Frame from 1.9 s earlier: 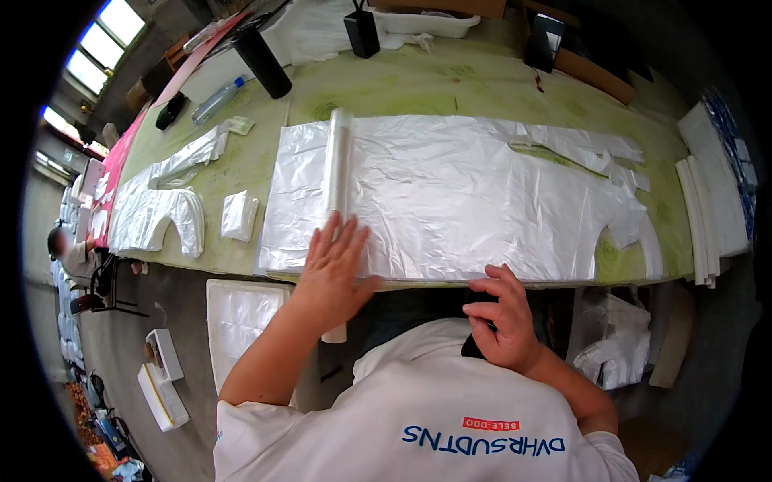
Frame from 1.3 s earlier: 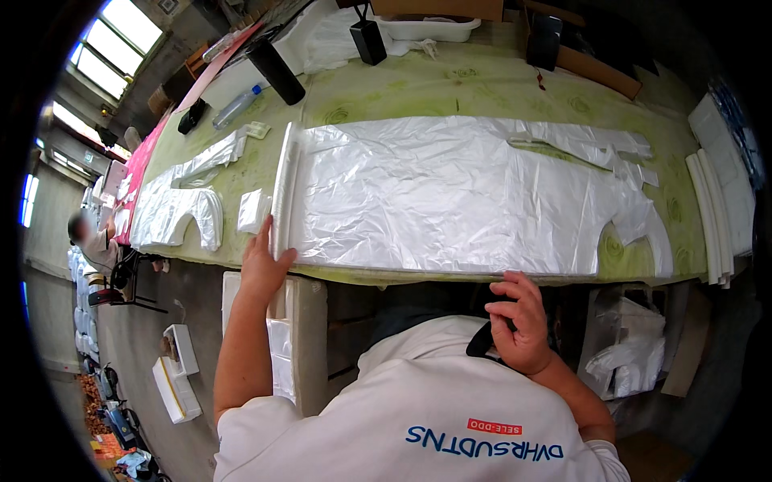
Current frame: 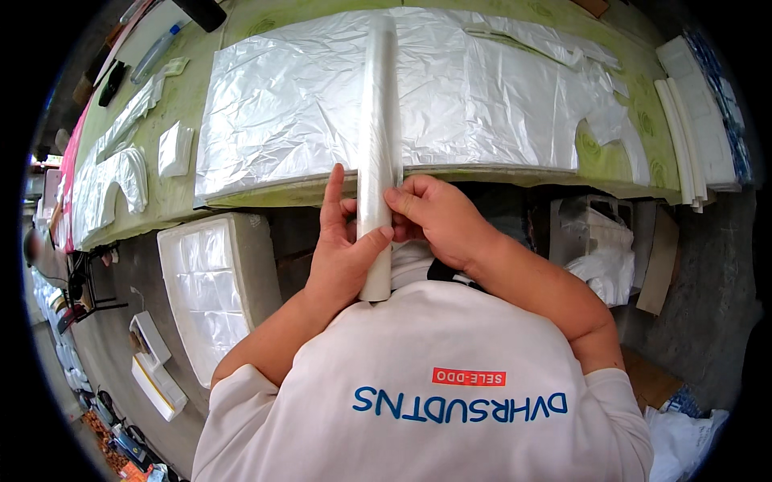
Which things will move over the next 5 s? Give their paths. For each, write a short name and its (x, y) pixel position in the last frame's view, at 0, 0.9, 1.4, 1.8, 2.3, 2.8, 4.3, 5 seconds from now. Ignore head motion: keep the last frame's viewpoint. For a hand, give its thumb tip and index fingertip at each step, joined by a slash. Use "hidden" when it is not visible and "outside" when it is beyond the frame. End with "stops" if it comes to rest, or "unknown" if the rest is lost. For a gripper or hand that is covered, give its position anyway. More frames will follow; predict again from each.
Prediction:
white foam tube: (376, 163) (460, 126) (477, 155) (467, 149) (457, 146) (493, 207) (486, 60) (486, 60)
thin white plastic apron: (378, 130) (450, 100) (462, 130) (451, 123) (438, 115) (413, 107) (429, 190) (427, 112)
left hand: (384, 232)/(339, 173) (404, 137)/(374, 68) (423, 59)/(403, 48) (402, 49)/(395, 57) (384, 33)/(379, 44) (376, 40)/(371, 41) (418, 198)/(453, 170) (438, 169)/(442, 100)
right hand: (387, 189)/(389, 206) (469, 170)/(460, 173) (510, 218)/(497, 211) (500, 204)/(487, 198) (485, 187)/(470, 187) (541, 332)/(539, 302) (453, 180)/(442, 151) (427, 128)/(447, 102)

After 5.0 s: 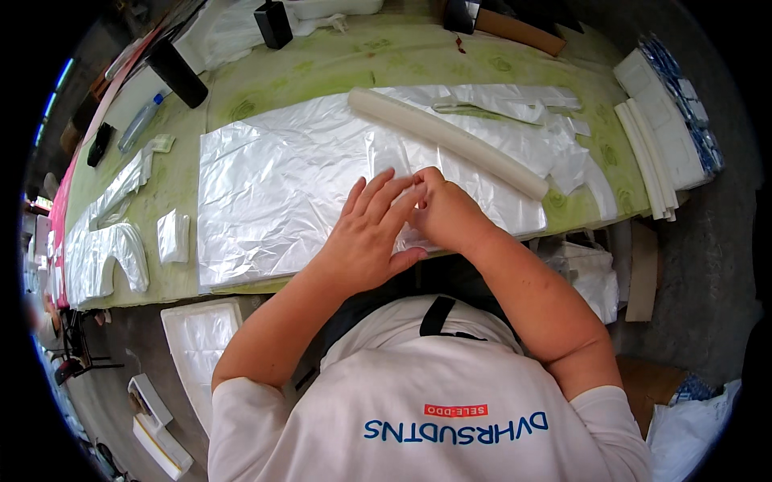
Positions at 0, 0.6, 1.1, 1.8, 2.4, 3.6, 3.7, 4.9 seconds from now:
white foam tube: (452, 137) (452, 137) (452, 137) (452, 137) (452, 137) (452, 137) (452, 137) (440, 190)
thin white plastic apron: (404, 199) (419, 267) (425, 243) (418, 226) (420, 283) (170, 232) stops
left hand: (419, 252)/(417, 190) (385, 272)/(424, 245) (393, 248)/(396, 236) (416, 250)/(418, 201) (407, 261)/(424, 256) (154, 231)/(155, 220) (156, 231)/(156, 220) (475, 210)/(489, 175)
right hand: (405, 212)/(421, 183) (445, 288)/(440, 253) (440, 268)/(437, 247) (436, 223)/(439, 211) (435, 265)/(431, 241) (434, 273)/(433, 260) (437, 271)/(437, 258) (450, 301)/(458, 250)

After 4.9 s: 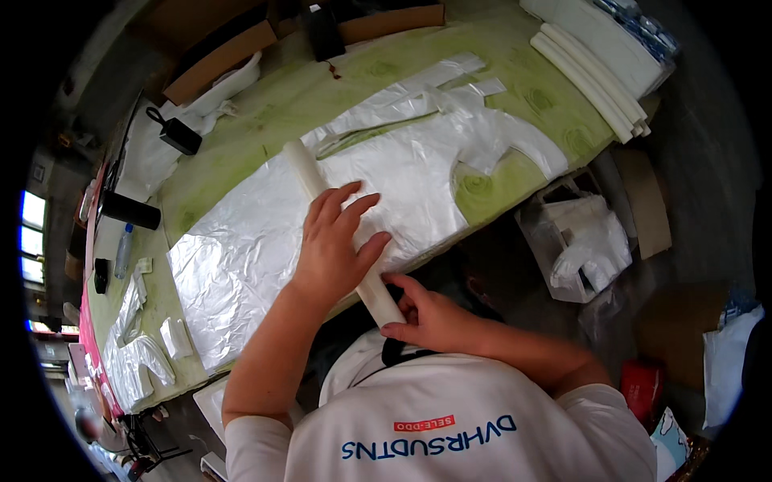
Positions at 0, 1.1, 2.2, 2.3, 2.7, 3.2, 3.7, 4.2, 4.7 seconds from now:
white foam tube: (343, 235) (338, 242) (340, 239) (338, 238) (333, 239) (303, 263) (296, 263) (289, 268) (269, 285)
thin white plastic apron: (368, 187) (371, 197) (313, 224) (307, 224) (281, 229) (276, 235) (272, 231) (261, 244) (241, 260)
left hand: (381, 240)/(377, 202) (351, 143)/(346, 140) (341, 274)/(321, 236) (329, 287)/(314, 251) (332, 247)/(328, 218) (330, 267)/(316, 238) (319, 285)/(307, 249) (272, 326)/(265, 315) (252, 294)/(253, 288)
right hand: (385, 334)/(388, 280) (411, 190)/(386, 167) (375, 261)/(362, 245) (371, 271)/(359, 254) (365, 302)/(350, 285) (355, 259)/(342, 234) (291, 214)/(283, 174) (283, 325)/(268, 311) (337, 336)/(326, 331)

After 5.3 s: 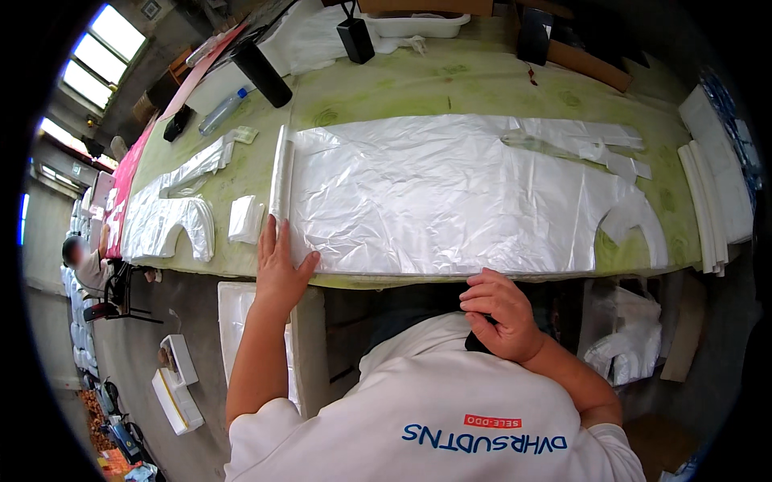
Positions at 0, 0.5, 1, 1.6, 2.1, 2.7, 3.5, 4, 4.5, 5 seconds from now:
white foam tube: (279, 223) (354, 220) (429, 258) (446, 249) (494, 250) (499, 264) (546, 353) (594, 291) (519, 180) (539, 176)
thin white plastic apron: (281, 190) (355, 185) (432, 238) (445, 223) (486, 224) (487, 237) (473, 218) (485, 217) (476, 263) (482, 284)
left hand: (296, 254)/(281, 219) (352, 259)/(336, 217) (436, 332)/(406, 267) (449, 313)/(423, 268) (485, 235)/(495, 207) (456, 154)/(449, 161) (446, 137)/(436, 139) (491, 276)/(507, 209) (456, 285)/(495, 281) (469, 300)/(501, 289)
right hand: (469, 315)/(468, 308) (477, 311)/(475, 302) (449, 283)/(437, 282) (455, 290)/(447, 280) (506, 296)/(505, 276) (521, 313)/(522, 286) (569, 426)/(575, 397) (597, 376)/(608, 350) (574, 231)/(581, 203) (501, 289)/(496, 272)

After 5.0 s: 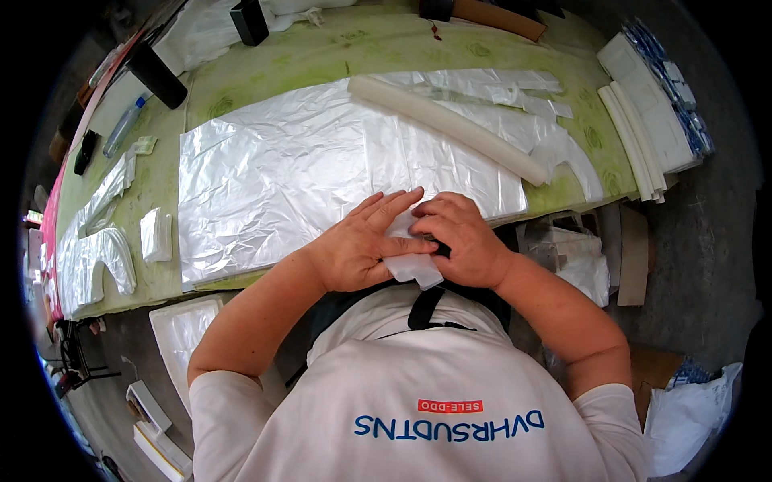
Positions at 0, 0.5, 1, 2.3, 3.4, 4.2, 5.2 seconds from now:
thin white plastic apron: (410, 247) (397, 179) (394, 184) (386, 196) (390, 278) (123, 255) (152, 228)
left hand: (399, 266)/(431, 247) (378, 222)/(364, 171) (406, 240)/(403, 172) (372, 204)/(357, 178) (381, 271)/(385, 257) (122, 263)/(119, 249) (168, 228)/(127, 221)
right hand: (431, 248)/(422, 231) (405, 201)/(413, 191) (408, 204)/(418, 175) (409, 195)/(417, 197) (404, 261)/(405, 239) (406, 259)/(403, 251) (508, 199)/(508, 190)

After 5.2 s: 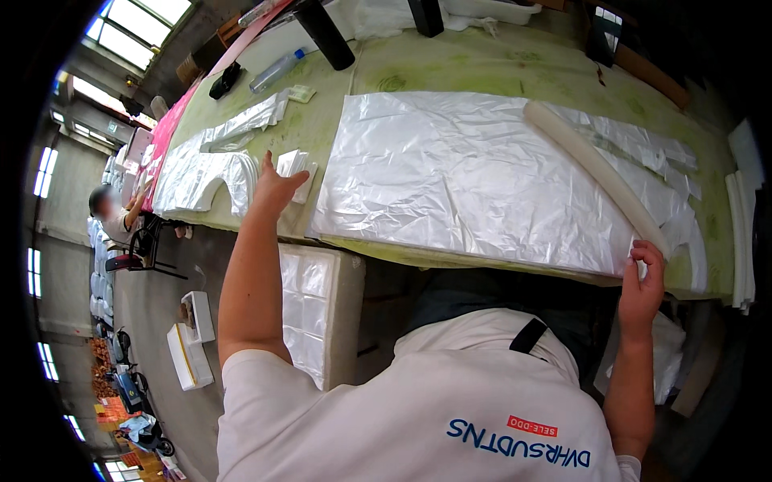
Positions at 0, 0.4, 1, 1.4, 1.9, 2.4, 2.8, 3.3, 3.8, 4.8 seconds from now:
white foam tube: (603, 172) (601, 173) (562, 210) (561, 219) (561, 219) (561, 219) (561, 219) (561, 219) (557, 216) (496, 207)
thin white plastic apron: (501, 175) (501, 175) (501, 175) (501, 175) (546, 192) (556, 205) (550, 188) (521, 191) (526, 188) (488, 174)
left hand: (308, 175)/(265, 153) (308, 166)/(266, 133) (560, 248)/(576, 218) (604, 266)/(616, 241) (612, 250)/(606, 239) (611, 224)/(604, 218) (589, 138)/(582, 135) (420, 149)/(405, 118) (522, 235)/(534, 192) (500, 224)/(511, 183)
right hand: (632, 263)/(635, 254) (642, 248)/(651, 224) (541, 298)/(568, 257) (570, 309)/(574, 293) (586, 314)/(588, 302) (628, 232)/(638, 210) (614, 226)/(630, 191) (681, 222)/(690, 224) (562, 267)/(565, 248) (540, 139)/(549, 124)

